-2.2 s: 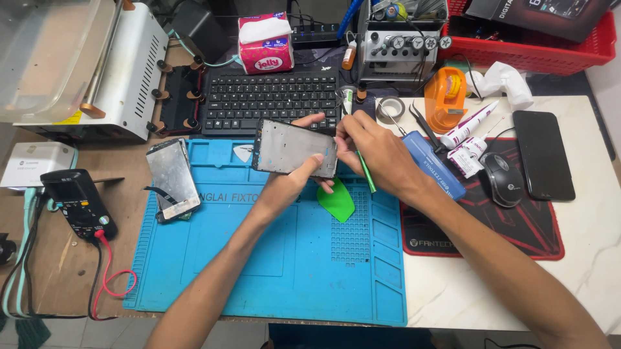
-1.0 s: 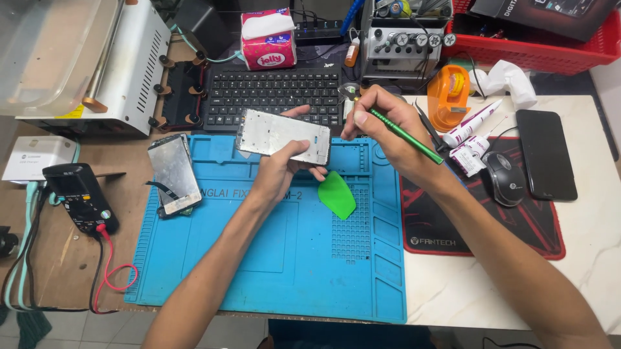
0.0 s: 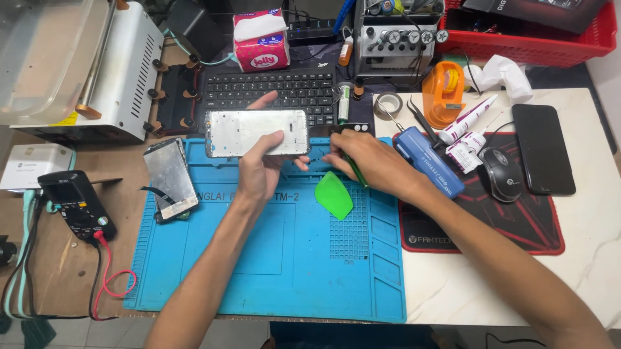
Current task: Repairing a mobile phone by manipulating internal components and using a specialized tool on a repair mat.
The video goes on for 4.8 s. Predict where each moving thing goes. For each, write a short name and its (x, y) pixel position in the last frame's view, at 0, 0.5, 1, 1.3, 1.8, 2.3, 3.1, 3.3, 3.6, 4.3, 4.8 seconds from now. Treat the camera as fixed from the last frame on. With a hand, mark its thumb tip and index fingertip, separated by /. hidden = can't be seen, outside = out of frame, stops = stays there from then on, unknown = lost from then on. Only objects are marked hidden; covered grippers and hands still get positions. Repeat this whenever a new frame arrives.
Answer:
phone body with exposed silver plate: (257, 133) (257, 136) (261, 141) (263, 142) (298, 110) (289, 136) (296, 141) (320, 117) (333, 98) (310, 137) (321, 164)
green precision knife: (353, 167) (358, 148) (363, 144) (368, 143) (395, 118) (381, 130) (369, 145) (399, 116) (428, 100) (388, 121) (404, 153)
left hand: (276, 122)/(299, 116) (283, 128)/(304, 121) (289, 139)/(276, 92) (291, 137)/(277, 95) (259, 122)/(217, 96) (313, 135)/(306, 132) (315, 139)/(312, 144) (286, 124)/(292, 130) (314, 145)/(307, 150) (329, 155)/(323, 119) (339, 177)/(333, 141)
right hand: (332, 156)/(338, 160) (335, 131)/(330, 136) (330, 133)/(325, 133) (327, 132)/(323, 141) (351, 110)/(348, 116) (336, 124)/(336, 129) (329, 135)/(330, 142) (361, 102)/(358, 108) (380, 82)/(382, 93) (346, 110)/(342, 118) (378, 134)/(377, 123)

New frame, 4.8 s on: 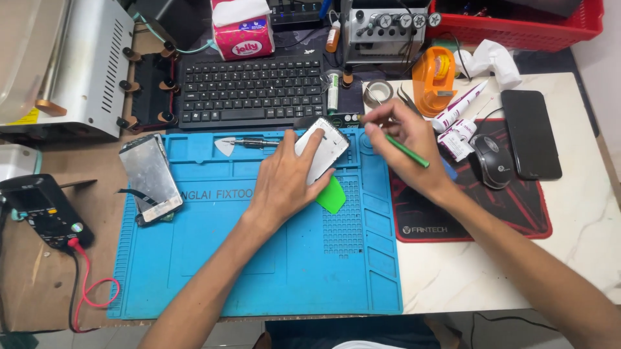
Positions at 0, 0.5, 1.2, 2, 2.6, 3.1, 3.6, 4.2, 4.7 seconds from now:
green precision knife: (396, 143) (377, 191) (377, 184) (374, 181) (375, 180) (379, 187) (375, 179) (375, 180) (380, 183)
left hand: (329, 170)/(322, 133) (338, 170)/(314, 127) stops
right hand: (369, 125)/(367, 113) (357, 183)/(356, 173) (360, 172)/(361, 172) (358, 168)/(359, 170) (358, 169)/(358, 169) (366, 173)/(367, 174) (358, 168)/(358, 169) (356, 169)/(357, 167) (363, 172)/(365, 172)

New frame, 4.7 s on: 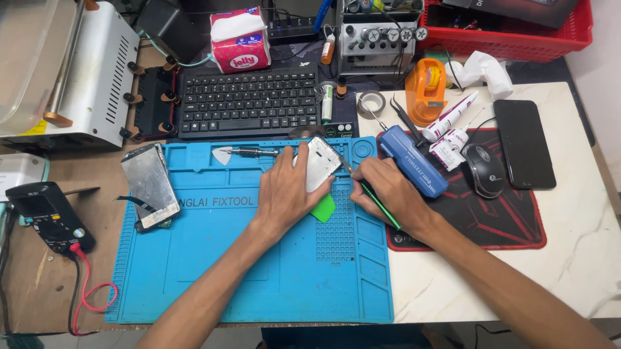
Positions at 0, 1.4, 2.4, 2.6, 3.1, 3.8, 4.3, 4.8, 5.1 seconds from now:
green precision knife: (371, 193) (367, 191) (369, 189) (370, 192) (373, 193) (381, 184) (404, 158) (421, 151) (416, 151)
left hand: (331, 178)/(305, 147) (334, 178)/(307, 146) (339, 181)/(312, 147) (336, 176)/(308, 145) (339, 177)/(306, 146) (336, 176)/(305, 147) (336, 177)/(306, 147) (341, 177)/(310, 142) (365, 209)/(369, 179)
right hand: (355, 181)/(356, 182) (348, 179)/(350, 178) (351, 176)/(350, 175) (354, 177)/(354, 176) (355, 179)/(356, 176) (360, 170)/(362, 166) (385, 140)/(379, 140) (413, 121)/(378, 130) (401, 127)/(373, 131)

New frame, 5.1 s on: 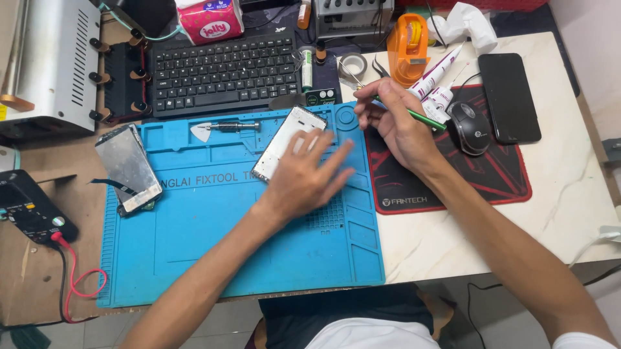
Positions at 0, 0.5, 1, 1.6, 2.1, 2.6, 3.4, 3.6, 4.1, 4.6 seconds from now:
green precision knife: (401, 109) (402, 113) (419, 106) (394, 116) (368, 139) (359, 153) (353, 162) stops
left hand: (352, 172)/(354, 142) (400, 216)/(410, 193) (400, 196)/(405, 193) (284, 123)/(274, 125) (319, 132)/(286, 108) (319, 144)/(285, 111) (319, 149)/(285, 118) stops
right hand: (384, 84)/(356, 92) (382, 87)/(355, 98) (399, 81)/(370, 89) (371, 98)/(356, 86) (342, 129)/(344, 121) (333, 141)/(334, 138) (331, 151)/(332, 145) (332, 152)/(332, 144) (336, 152)/(340, 148) (338, 149)/(342, 148)

